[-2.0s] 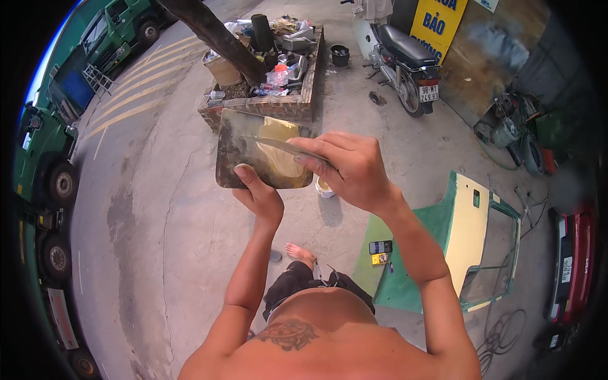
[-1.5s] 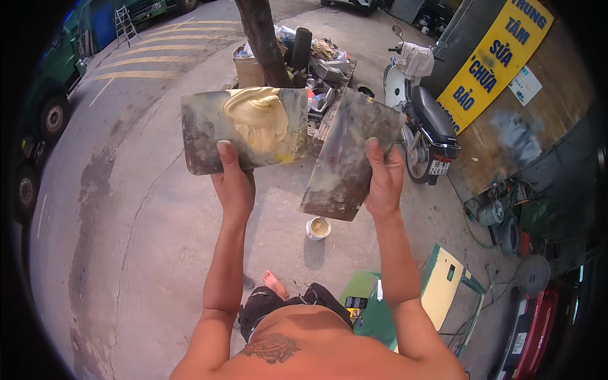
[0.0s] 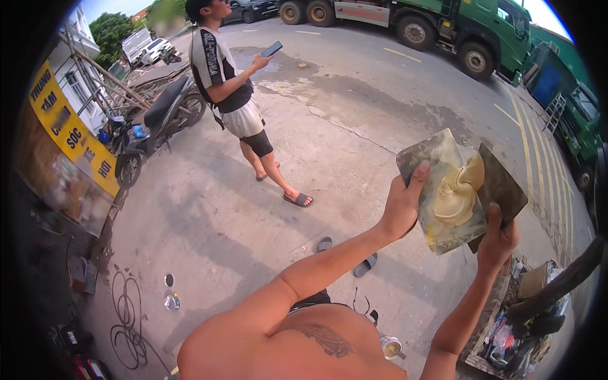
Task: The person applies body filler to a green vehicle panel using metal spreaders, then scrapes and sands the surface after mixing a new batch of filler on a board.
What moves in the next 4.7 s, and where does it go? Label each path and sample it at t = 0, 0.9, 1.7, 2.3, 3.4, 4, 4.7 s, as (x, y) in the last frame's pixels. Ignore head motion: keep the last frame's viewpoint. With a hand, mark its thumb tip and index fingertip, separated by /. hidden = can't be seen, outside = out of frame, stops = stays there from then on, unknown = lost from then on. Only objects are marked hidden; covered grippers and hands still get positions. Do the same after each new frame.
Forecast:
metal mixing plate with filler: (443, 192) (405, 182) (427, 192) (444, 258) (370, 203) (302, 193) (366, 185)
dark rectangular metal spreader: (498, 195) (458, 212) (483, 176) (507, 233) (418, 182) (364, 232) (360, 225)
left hand: (416, 161)/(431, 167) (392, 165)/(402, 167) (408, 165)/(418, 162) (447, 238)/(452, 220) (342, 171)/(368, 172) (285, 213)/(308, 195) (325, 182)/(357, 176)
right hand: (491, 210)/(492, 205) (464, 195)/(462, 190) (480, 202)/(490, 187) (547, 242)/(541, 230) (414, 218)/(431, 194) (399, 228)/(402, 217) (375, 246)/(374, 221)

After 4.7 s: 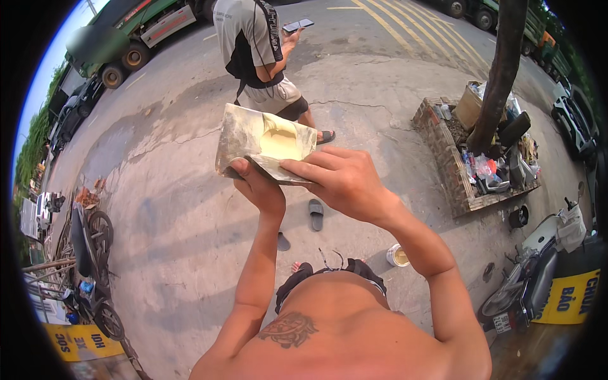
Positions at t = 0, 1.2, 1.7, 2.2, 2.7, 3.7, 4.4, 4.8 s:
metal mixing plate with filler: (264, 141) (321, 141) (284, 128) (286, 140) (280, 137) (368, 136) (367, 118) (422, 176)
dark rectangular metal spreader: (282, 170) (413, 75) (303, 153) (311, 120) (374, 126) (424, 90) (390, 172) (419, 272)
left hand: (232, 163)/(253, 141) (290, 139)/(296, 122) (263, 141)/(281, 131) (266, 143)/(274, 128) (270, 137)/(289, 135) (341, 118)/(343, 113) (358, 101)/(370, 108) (409, 147)/(423, 158)
right hand: (308, 177)/(289, 157) (458, 67)/(445, 55) (323, 166)/(311, 149) (335, 128)/(321, 107) (375, 121)/(369, 118) (443, 86)/(436, 79) (395, 146)/(385, 147) (426, 277)/(429, 269)

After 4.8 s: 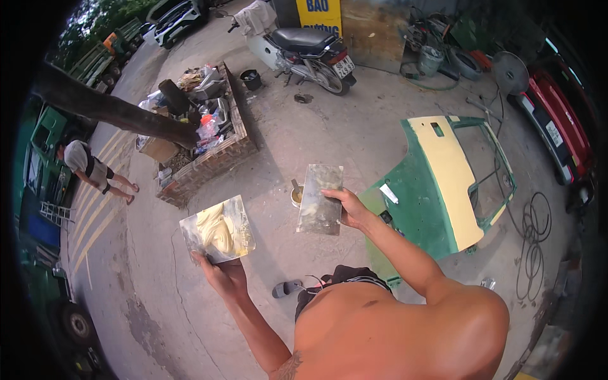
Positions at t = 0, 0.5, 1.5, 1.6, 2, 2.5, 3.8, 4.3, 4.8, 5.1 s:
metal mixing plate with filler: (219, 230) (337, 193) (438, 192) (427, 185) (391, 118) (360, 140) (354, 149) stops
dark rectangular metal spreader: (321, 199) (401, 249) (456, 212) (461, 213) (469, 189) (419, 143) (409, 142) (412, 142) (395, 146) (411, 147)
left hand: (193, 253)/(200, 232) (312, 194)/(322, 182) (418, 195)/(449, 191) (414, 188)/(435, 180) (383, 94)/(394, 106) (357, 127)/(362, 141) (354, 139)/(353, 151) stops
right hand: (324, 191)/(315, 188) (404, 252)/(400, 250) (464, 215)/(462, 209) (469, 216)/(467, 210) (472, 190)/(474, 189) (419, 145)/(419, 141) (408, 144)/(411, 138) (411, 144)/(413, 138) (396, 147)/(396, 142) (411, 150)/(413, 142)

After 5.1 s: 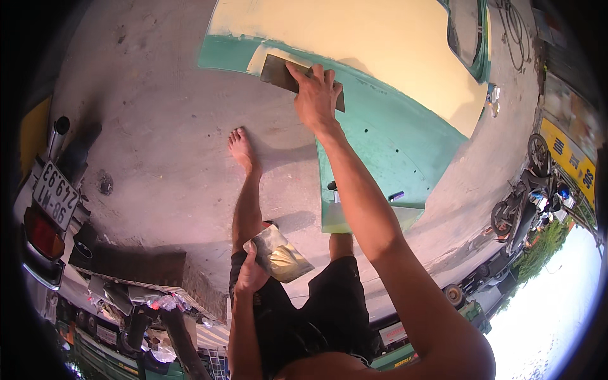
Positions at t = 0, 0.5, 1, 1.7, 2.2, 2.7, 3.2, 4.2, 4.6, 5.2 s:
metal mixing plate with filler: (281, 254) (279, 255) (277, 253) (278, 253) (275, 255) (253, 250) (256, 248) (289, 258) stops
dark rectangular metal spreader: (301, 83) (282, 69) (316, 81) (305, 125) (310, 74) (270, 118) (288, 166) (346, 173) (361, 116) (335, 88)
left hand: (249, 243)/(270, 234) (249, 243)/(270, 234) (244, 242)/(267, 233) (246, 243)/(268, 235) (244, 243)/(267, 236) (232, 233)/(247, 228) (256, 236)/(262, 230) (268, 244)/(284, 237) (263, 246)/(280, 237) (261, 253)/(279, 243)
right hand: (308, 91)/(291, 65) (288, 73)/(271, 53) (320, 87)/(306, 66) (307, 130)/(293, 111) (314, 80)/(300, 56) (254, 125)/(258, 117) (287, 171)/(281, 153) (345, 197)/(336, 174) (365, 123)/(358, 101) (340, 95)/(328, 75)

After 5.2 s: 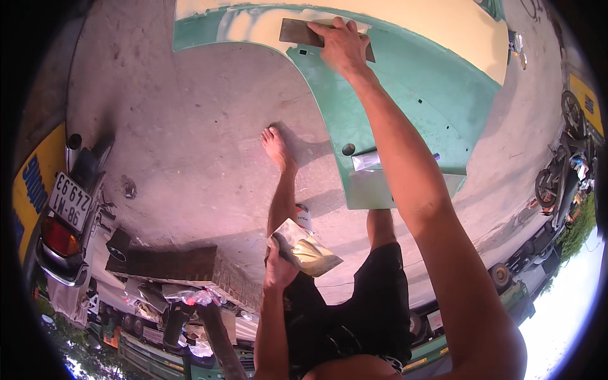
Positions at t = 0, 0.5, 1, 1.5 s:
dark rectangular metal spreader: (326, 39) (342, 35) (343, 76) (361, 37)
right hand: (333, 46)/(314, 28) (350, 41)/(328, 22) (351, 76)/(327, 60) (366, 44)/(346, 24)

